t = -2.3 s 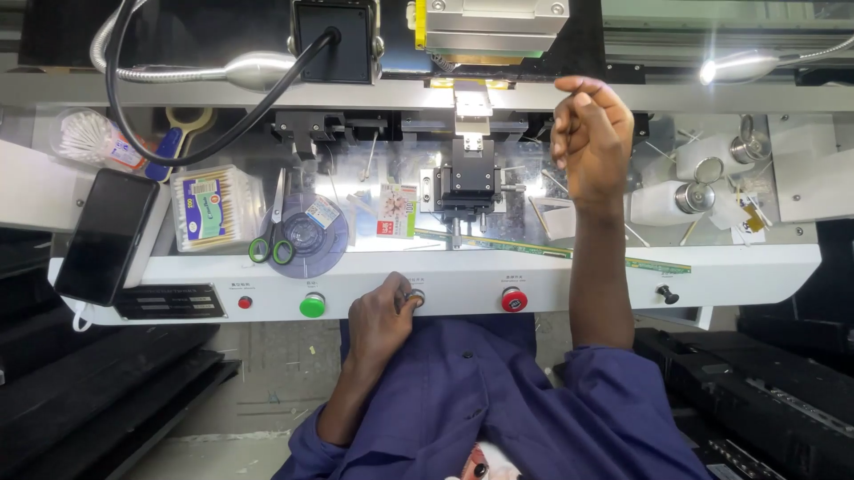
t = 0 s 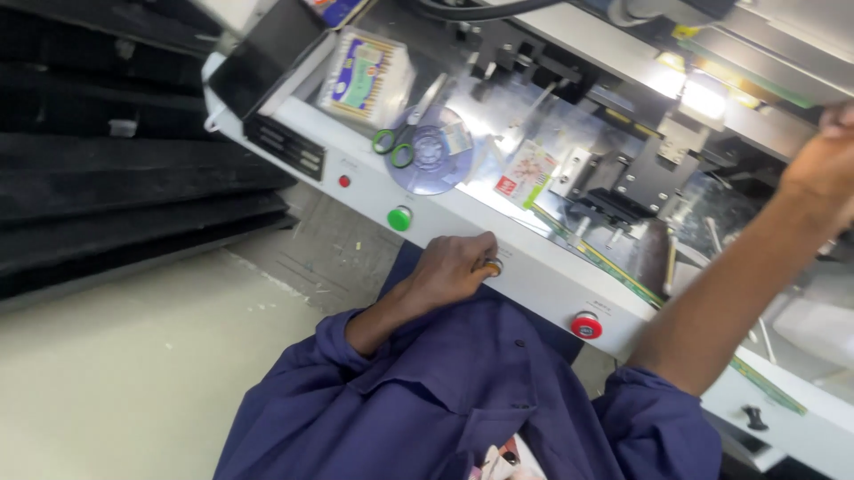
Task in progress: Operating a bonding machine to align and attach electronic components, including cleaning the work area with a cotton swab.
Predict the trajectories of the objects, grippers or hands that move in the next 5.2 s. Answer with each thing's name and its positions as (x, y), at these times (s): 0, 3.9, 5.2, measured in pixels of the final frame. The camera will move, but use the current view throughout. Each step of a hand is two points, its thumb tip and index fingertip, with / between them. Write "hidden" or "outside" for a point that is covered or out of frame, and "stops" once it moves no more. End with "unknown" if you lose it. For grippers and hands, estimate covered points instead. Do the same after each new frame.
right hand: outside outside (577, 237)/(552, 226)

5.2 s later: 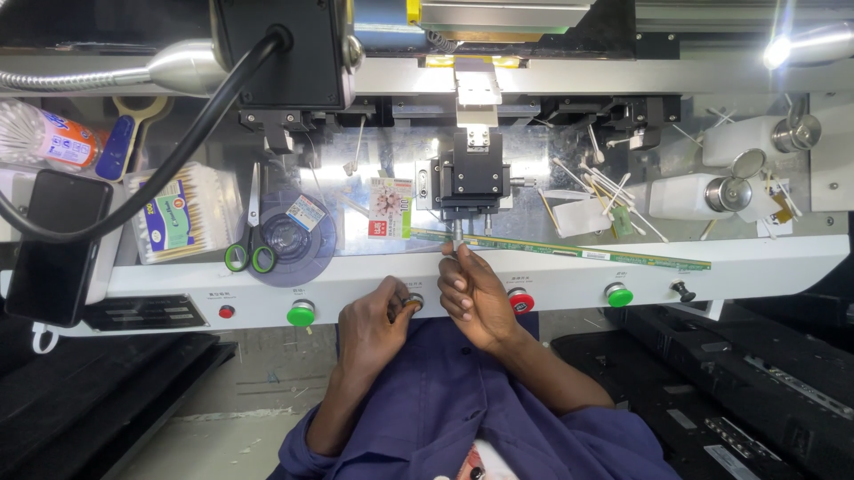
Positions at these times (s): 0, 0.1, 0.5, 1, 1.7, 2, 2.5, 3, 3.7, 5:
right hand: (466, 245)/(440, 249) (465, 246)/(442, 250) (468, 246)/(440, 251) (465, 275)/(440, 276) (485, 294)/(467, 296) (528, 279)/(506, 291) (534, 280)/(521, 294) stops

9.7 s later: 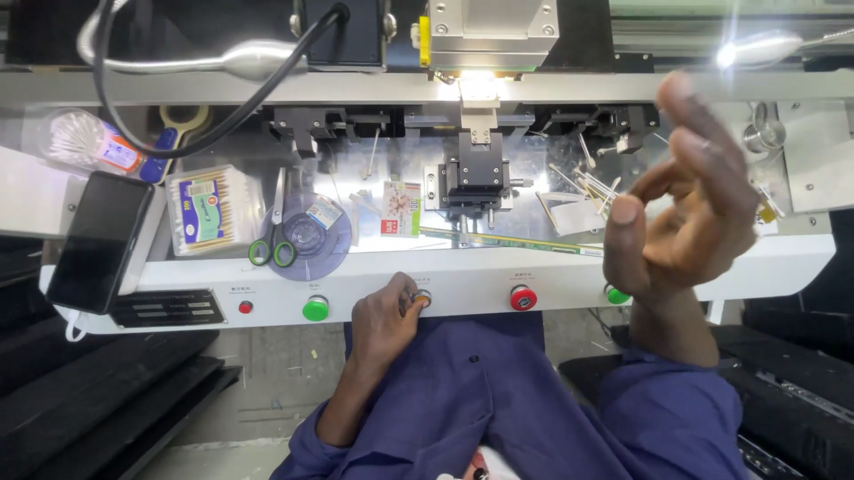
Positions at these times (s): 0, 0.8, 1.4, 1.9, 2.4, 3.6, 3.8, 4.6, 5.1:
hinged metal clamp plate: (479, 108) (479, 108) (479, 108) (482, 105) (482, 105) (482, 105) (483, 104) (487, 101) (501, 146)
right hand: (634, 192)/(686, 137) (562, 216)/(566, 189) (551, 183)/(543, 165) (500, 119)/(488, 148) (499, 121)/(492, 150) (498, 123)/(491, 151) (499, 122)/(492, 148) (495, 124)/(486, 142) (506, 162)/(486, 172)

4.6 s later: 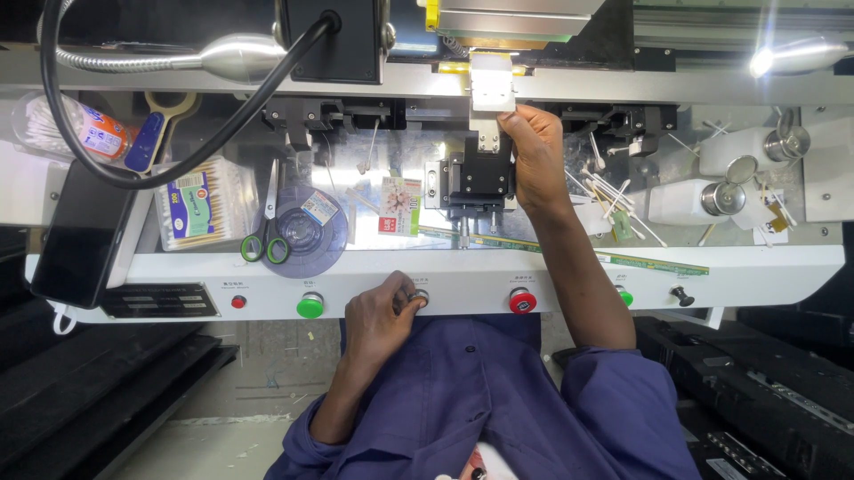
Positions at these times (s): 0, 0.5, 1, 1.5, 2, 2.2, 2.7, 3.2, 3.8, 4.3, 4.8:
hinged metal clamp plate: (491, 96) (505, 150) (504, 181) (503, 190) (503, 201) (502, 214) (487, 255) (480, 252) stops
wooden cotton swab: (549, 211) (549, 211) (549, 211) (549, 211) (549, 211) (549, 211) (549, 211) (549, 211) (549, 211) (544, 200) (760, 198)
left hand: (424, 302)/(409, 295) (424, 304)/(411, 296) (424, 304)/(410, 295) (423, 305)/(411, 297) (424, 305)/(411, 297) (424, 305)/(411, 297) (425, 307)/(413, 298) (426, 307)/(412, 298) (424, 298)/(410, 294) (414, 326)/(403, 326) (419, 326)/(416, 328)
right hand: (498, 119)/(488, 138) (509, 165)/(487, 174) (509, 188)/(486, 204) (511, 197)/(489, 210) (509, 211)/(489, 220) (508, 218)/(490, 225) (492, 242)/(479, 226) (511, 237)/(498, 234) (603, 222)/(603, 221) (565, 206)/(565, 211) (770, 212)/(761, 212)

